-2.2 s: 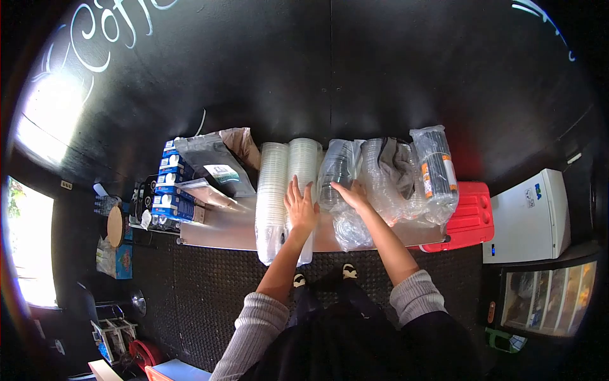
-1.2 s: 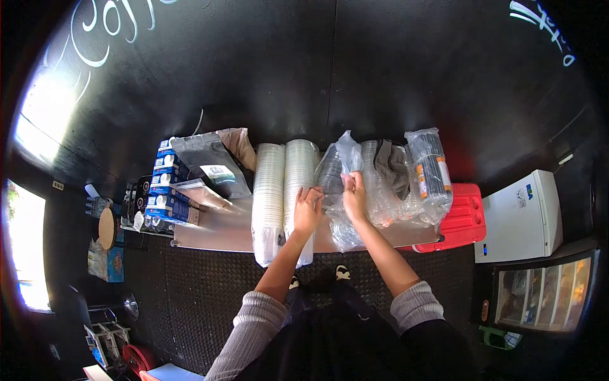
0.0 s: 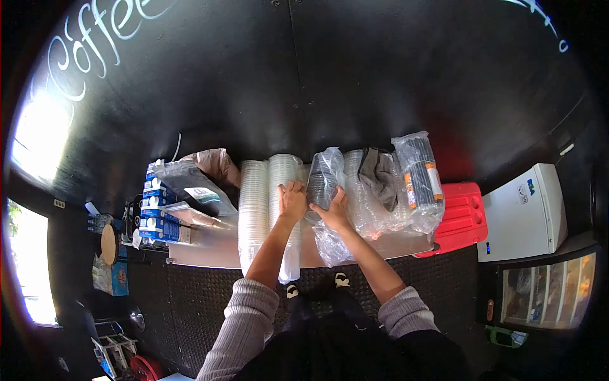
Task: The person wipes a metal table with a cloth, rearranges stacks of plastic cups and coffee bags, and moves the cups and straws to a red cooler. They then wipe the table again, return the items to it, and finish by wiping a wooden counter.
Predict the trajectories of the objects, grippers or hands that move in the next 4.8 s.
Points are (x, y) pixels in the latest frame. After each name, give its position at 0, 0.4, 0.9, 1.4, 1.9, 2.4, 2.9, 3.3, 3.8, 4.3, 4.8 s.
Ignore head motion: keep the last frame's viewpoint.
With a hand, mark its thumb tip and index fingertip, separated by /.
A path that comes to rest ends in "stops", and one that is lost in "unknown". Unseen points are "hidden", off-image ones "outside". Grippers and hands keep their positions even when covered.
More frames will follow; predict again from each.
short stack of clear cups in a bluish plastic bag: (325, 181) (323, 183) (316, 181) (271, 183) (265, 180) (263, 184) stops
small round bag of clear lids: (332, 245) (332, 245) (332, 245) (332, 245) (332, 245) (332, 245) (334, 242) (335, 241) (251, 250) (226, 232) (219, 239)
left hand: (307, 197)/(305, 190) (303, 191)/(303, 191) (301, 190)/(302, 189) (244, 194)/(245, 194) (247, 207)/(241, 199) (265, 226)/(256, 213) (330, 255)/(315, 236) (328, 254)/(315, 237) (248, 266)/(230, 240) (219, 241)/(218, 236) (217, 253)/(198, 241)
right hand: (311, 206)/(338, 185) (315, 204)/(339, 187) (327, 191)/(330, 194) (272, 199)/(274, 198) (255, 222)/(261, 203) (306, 227)/(315, 211) (339, 242)/(341, 241) (337, 250)/(349, 243) (255, 263)/(269, 236) (230, 272)/(239, 255) (313, 238)/(314, 232)

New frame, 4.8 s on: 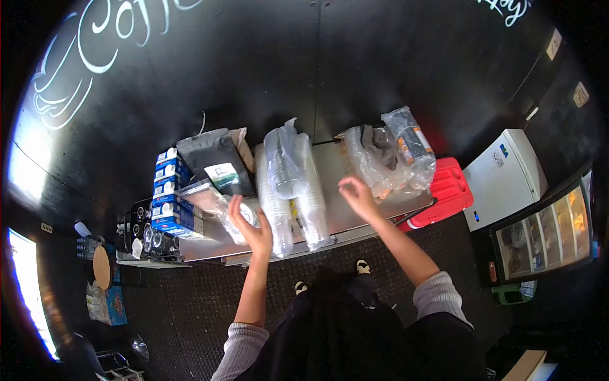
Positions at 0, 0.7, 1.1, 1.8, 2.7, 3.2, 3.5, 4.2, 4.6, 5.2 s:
dark grey cloth: (379, 147) (360, 157) (336, 183) stops
pack of black straws with orange label: (410, 145) (410, 145) (409, 141) (457, 154) (463, 194) (440, 189) stops
sleeve of clear lids with orange-printed wrap: (365, 164) (365, 164) (365, 164) (359, 162) (432, 176) (422, 191) (433, 182) stops
sleeve of clear dome lids: (398, 174) (398, 174) (398, 174) (398, 174) (398, 174) (398, 174) (398, 174) (395, 153) (450, 149) (441, 177)
sleeve of clear dome lids: hidden (411, 156) (411, 156) (411, 156) (411, 156) (411, 156) (411, 156) (414, 154) (458, 159) (450, 183)
left hand: (257, 211)/(240, 197) (380, 157)/(371, 149) (351, 181)/(337, 167) (370, 166)/(353, 165) (449, 175)/(431, 173) (437, 193)/(421, 186) (461, 181)/(456, 170) (405, 163)/(391, 166) (464, 169)/(450, 159) (454, 186)/(437, 181)
right hand: (341, 189)/(340, 184) (410, 163)/(408, 151) (412, 145)/(425, 133) (470, 159)/(460, 157) (467, 193)/(468, 197) (443, 196)/(448, 189) (448, 190)/(450, 182) (426, 163)/(422, 158) (471, 173)/(466, 166) (458, 188)/(459, 181)

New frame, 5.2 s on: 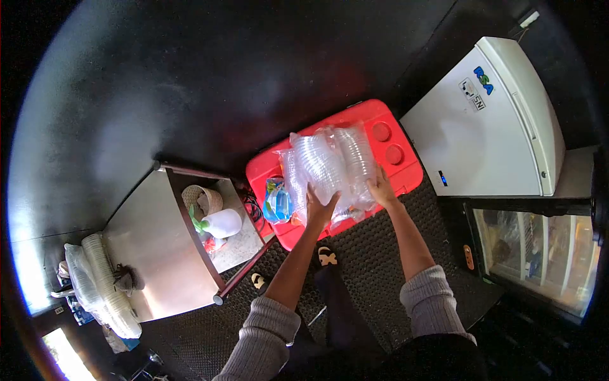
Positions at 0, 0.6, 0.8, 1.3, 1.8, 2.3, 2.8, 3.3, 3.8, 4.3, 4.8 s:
dark grey cloth: (124, 280) (124, 280) (124, 280) (124, 280) (126, 289) (97, 350) (101, 350) (91, 310) (137, 287) (136, 287) (170, 223)
left hand: (341, 194)/(307, 184) (332, 207)/(301, 194) (303, 257)/(281, 234) (142, 322)/(127, 311) (125, 343)/(119, 332) (90, 357)/(87, 348) (80, 353)/(74, 346) (100, 341)/(96, 336) (119, 314)/(112, 305) (117, 310)/(105, 296) (114, 310)/(103, 298)
right hand: (365, 182)/(372, 163) (356, 193)/(360, 176) (326, 224)/(326, 208) (158, 323)/(148, 313) (126, 302)/(121, 292) (87, 364)/(86, 360) (80, 346)/(77, 341) (106, 331)/(101, 330) (126, 298)/(116, 282) (125, 300)/(116, 287) (147, 216)/(149, 194)

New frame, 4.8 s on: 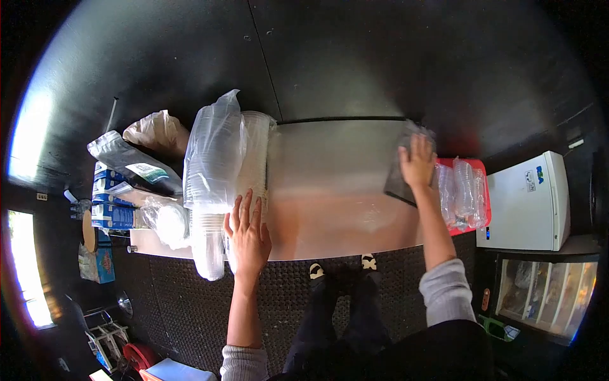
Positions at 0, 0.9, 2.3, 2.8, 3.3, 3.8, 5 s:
dark grey cloth: (410, 167) (319, 239) (347, 218) (421, 212) (418, 165) (423, 223) (389, 241)
left hand: (261, 227)/(258, 200) (260, 227)/(255, 201) (296, 221)/(289, 194) (326, 230)/(319, 204) (347, 247)/(341, 225) (397, 279)/(394, 259) (331, 259)/(297, 234)
right hand: (402, 148)/(416, 135) (318, 269)/(306, 251) (327, 225)/(336, 202) (402, 212)/(419, 195) (406, 155)/(421, 139) (418, 247)/(427, 231) (415, 219)/(426, 188)

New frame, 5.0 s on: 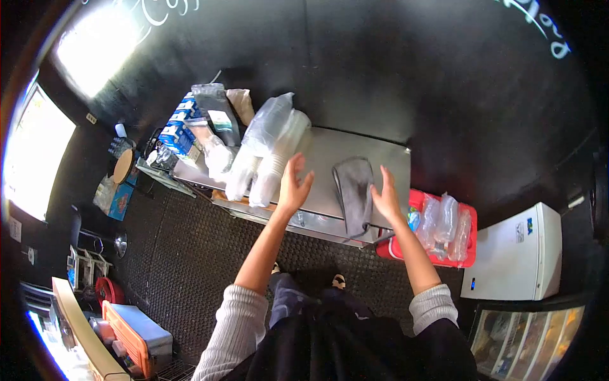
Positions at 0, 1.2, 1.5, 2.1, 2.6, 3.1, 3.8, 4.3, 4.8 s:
short stack of clear cups in a bluish plastic bag: (268, 125) (268, 125) (268, 125) (268, 125) (269, 126) (274, 118) (314, 136) (311, 140) (310, 142)
dark grey cloth: (354, 194) (281, 207) (272, 194) (253, 163) (253, 175) stops
left hand: (313, 175)/(300, 155) (245, 187)/(231, 174) (248, 188)/(233, 174) (236, 187)/(225, 174) (228, 161)/(223, 151) (251, 131)/(248, 128) (312, 155)/(298, 138) (303, 159)/(291, 142) (284, 158)/(271, 133)
right hand: (373, 183)/(382, 164) (275, 177)/(287, 175) (258, 181)/(286, 169) (242, 166)/(235, 153) (252, 132)/(272, 125) (256, 131)/(268, 119) (316, 151)/(323, 143) (312, 141)/(322, 139) (311, 128)/(325, 123)

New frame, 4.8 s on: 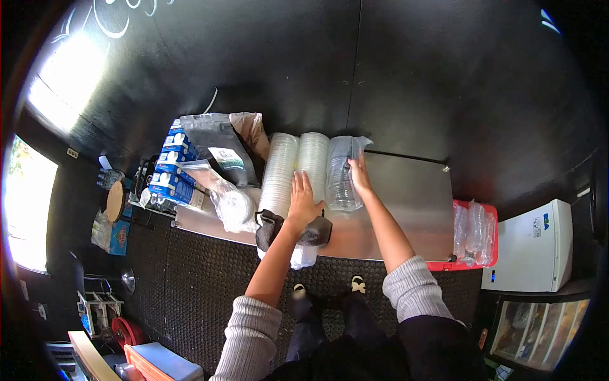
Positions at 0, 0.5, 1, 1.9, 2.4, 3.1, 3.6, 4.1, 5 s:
small round bag of clear lids: (234, 209) (234, 209) (236, 207) (213, 215) (349, 230) (341, 220) (343, 221) (338, 224) (345, 226)
left hand: (322, 203)/(301, 171) (276, 202)/(258, 194) (223, 208)/(215, 209) (214, 225)/(210, 208) (332, 248)/(319, 213) (310, 247)/(310, 224) (342, 242)/(340, 210) (339, 242)/(333, 215) (292, 317)/(293, 304)
right hand: (348, 159)/(361, 147) (338, 178)/(359, 167) (303, 211)/(312, 188) (258, 263)/(266, 232) (354, 240)/(359, 224) (340, 219)/(356, 213) (345, 234)/(359, 214) (345, 237)/(355, 216) (373, 361)/(374, 361)

